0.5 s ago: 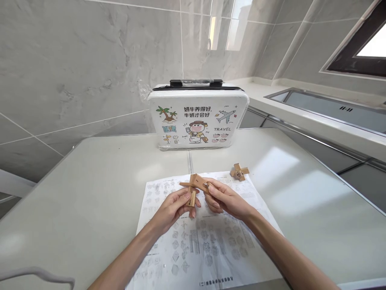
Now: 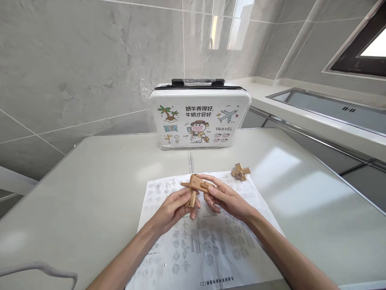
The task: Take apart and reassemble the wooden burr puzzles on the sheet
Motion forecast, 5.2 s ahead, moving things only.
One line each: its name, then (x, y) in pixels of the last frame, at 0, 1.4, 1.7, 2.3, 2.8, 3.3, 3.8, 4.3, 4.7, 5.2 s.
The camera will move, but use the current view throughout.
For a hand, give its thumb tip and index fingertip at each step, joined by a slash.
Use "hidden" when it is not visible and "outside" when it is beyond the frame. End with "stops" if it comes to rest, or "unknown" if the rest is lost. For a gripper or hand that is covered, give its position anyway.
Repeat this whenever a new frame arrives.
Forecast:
flat wooden piece with closed slot: (200, 184) (194, 188) (194, 189) (206, 174) (221, 167) (223, 167) stops
flat wooden piece with C notch and logo: (188, 185) (199, 190) (200, 190) (206, 174) (221, 167) (223, 167) stops
flat wooden piece with C notch: (193, 197) (198, 194) (198, 192) (205, 174) (221, 167) (223, 167) stops
left hand: (191, 193)/(200, 198) (196, 200)/(201, 211) (196, 202)/(197, 214) (189, 186)/(195, 204) (190, 186)/(194, 202) (190, 188)/(193, 203) (197, 194)/(192, 204) stops
right hand: (209, 186)/(197, 177) (204, 193)/(205, 201) (204, 192)/(204, 202) (210, 182)/(207, 189) (220, 171)/(223, 172) (224, 168)/(226, 169) (210, 178)/(214, 186) (210, 179)/(214, 186) (210, 179)/(214, 186) (216, 175)/(224, 186)

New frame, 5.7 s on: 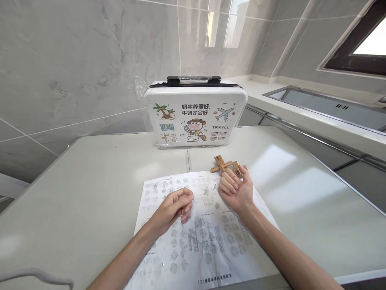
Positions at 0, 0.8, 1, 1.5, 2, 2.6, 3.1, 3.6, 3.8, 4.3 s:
light wooden burr puzzle: (238, 168) (239, 168) (240, 168) (248, 163) (213, 179) (194, 198) (196, 200) (190, 190) stops
left hand: (195, 196)/(190, 204) (195, 196)/(190, 204) (195, 196)/(190, 204) (195, 196)/(190, 205) (193, 195)/(196, 192) (196, 216)/(203, 195) (202, 220)/(198, 194) (199, 203)/(191, 182) stops
right hand: (237, 166)/(239, 182) (239, 167)/(241, 178) (239, 167)/(242, 178) (245, 161)/(243, 175) (208, 191)/(220, 207) (197, 212)/(202, 221) (193, 211)/(199, 206) (197, 194)/(197, 191) (198, 193)/(197, 189) (200, 189)/(199, 185)

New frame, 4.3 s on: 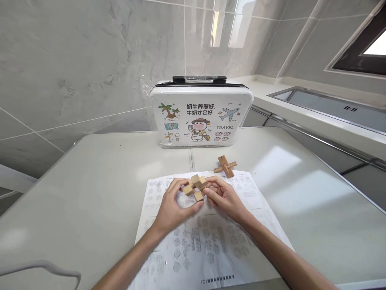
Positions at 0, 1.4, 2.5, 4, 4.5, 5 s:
light wooden burr puzzle: (195, 187) (184, 179) (184, 185) (185, 191) (163, 177) (159, 177)
left hand: (202, 201)/(195, 183) (181, 181)/(177, 185) (182, 196)/(178, 197) (193, 197)/(190, 179) (172, 183)/(166, 168) (167, 184)/(163, 168)
right hand: (204, 189)/(203, 185) (203, 186)/(202, 185) (207, 187)/(208, 186) (199, 194)/(197, 195) stops

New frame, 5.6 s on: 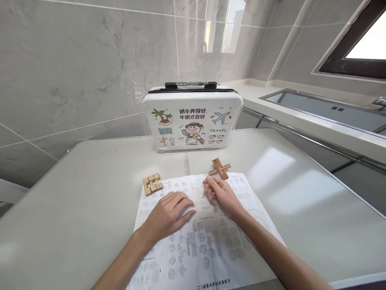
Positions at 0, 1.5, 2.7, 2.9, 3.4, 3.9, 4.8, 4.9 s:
flat wooden piece with closed slot: (220, 168) (190, 189) (190, 191) (192, 189) (187, 200) (187, 201) (188, 202) (189, 204)
flat wooden piece with C notch and logo: (220, 168) (189, 188) (190, 194) (192, 191) (188, 203) (187, 203) (189, 206) (191, 209)
flat wooden piece with C notch: (220, 168) (190, 189) (190, 192) (192, 190) (188, 201) (187, 202) (189, 211) (190, 215)
left hand: (193, 210)/(193, 207) (184, 197)/(186, 198) (187, 202)/(191, 202) (191, 206)/(189, 199) (199, 224)/(187, 181) (196, 223)/(185, 181) (197, 222)/(190, 183) (199, 227)/(191, 185)
right hand: (207, 175)/(204, 185) (193, 196)/(193, 208) (198, 195)/(201, 202) (201, 192)/(199, 196) (199, 201)/(193, 202) (198, 202)/(193, 204) (194, 224)/(186, 190) (195, 224)/(184, 193)

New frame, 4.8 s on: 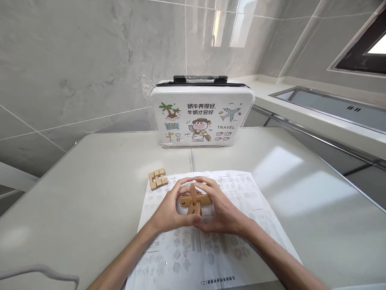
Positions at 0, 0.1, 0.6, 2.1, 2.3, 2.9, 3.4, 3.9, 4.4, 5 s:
flat wooden piece with closed slot: (194, 197) (195, 199) (209, 190) (199, 187) (202, 188) (202, 186) (200, 188) (198, 186) stops
flat wooden piece with C notch and logo: (195, 201) (197, 205) (191, 190) (193, 192) (194, 193) (211, 194) (211, 201) stops
flat wooden piece with C notch: (195, 206) (195, 210) (189, 194) hidden (201, 194) stops
left hand: (204, 218)/(196, 179) (205, 223)/(197, 180) (184, 187)/(189, 178) (187, 186)/(197, 180) (191, 190)/(196, 181) (200, 194)/(203, 184) (199, 196)/(204, 189) (196, 194)/(201, 187) stops
right hand: (199, 219)/(193, 185) (201, 220)/(190, 188) (203, 206)/(205, 173) (198, 201)/(197, 184) (200, 197)/(198, 184) (202, 195)/(201, 190) (201, 197)/(202, 192) (200, 198)/(198, 190) stops

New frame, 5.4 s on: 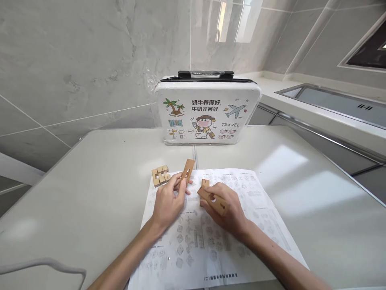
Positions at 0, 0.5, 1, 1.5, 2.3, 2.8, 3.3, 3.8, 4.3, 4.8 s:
light wooden burr puzzle: (161, 175) (161, 175) (161, 175) (161, 175) (161, 175) (161, 175) (153, 175) stops
flat wooden piece with closed slot: (187, 172) (190, 184) (191, 188) (194, 190) (188, 193) (179, 182) (171, 177) (168, 182) stops
flat wooden piece with C notch and logo: (213, 200) (215, 187) (214, 190) (212, 193) (204, 191) (193, 183) (185, 175) stops
flat wooden piece with C notch: (204, 186) (204, 186) (204, 186) (204, 186) (197, 192) (186, 185) (178, 177) (175, 176) stops
left hand: (188, 181)/(190, 178) (187, 186)/(188, 177) (191, 191)/(190, 180) (193, 194)/(194, 181) (203, 199)/(199, 182) (196, 195)/(196, 175) (188, 184)/(186, 172) (201, 203)/(199, 204) (202, 213)/(202, 218) (201, 212)/(201, 218)
right hand: (205, 198)/(203, 195) (211, 180)/(224, 191) (211, 184)/(213, 179) (211, 184)/(211, 180) (209, 185)/(205, 182) (207, 191)/(197, 184) (205, 195)/(193, 186) (205, 195)/(195, 192) (203, 197)/(198, 201) (204, 197)/(198, 201)

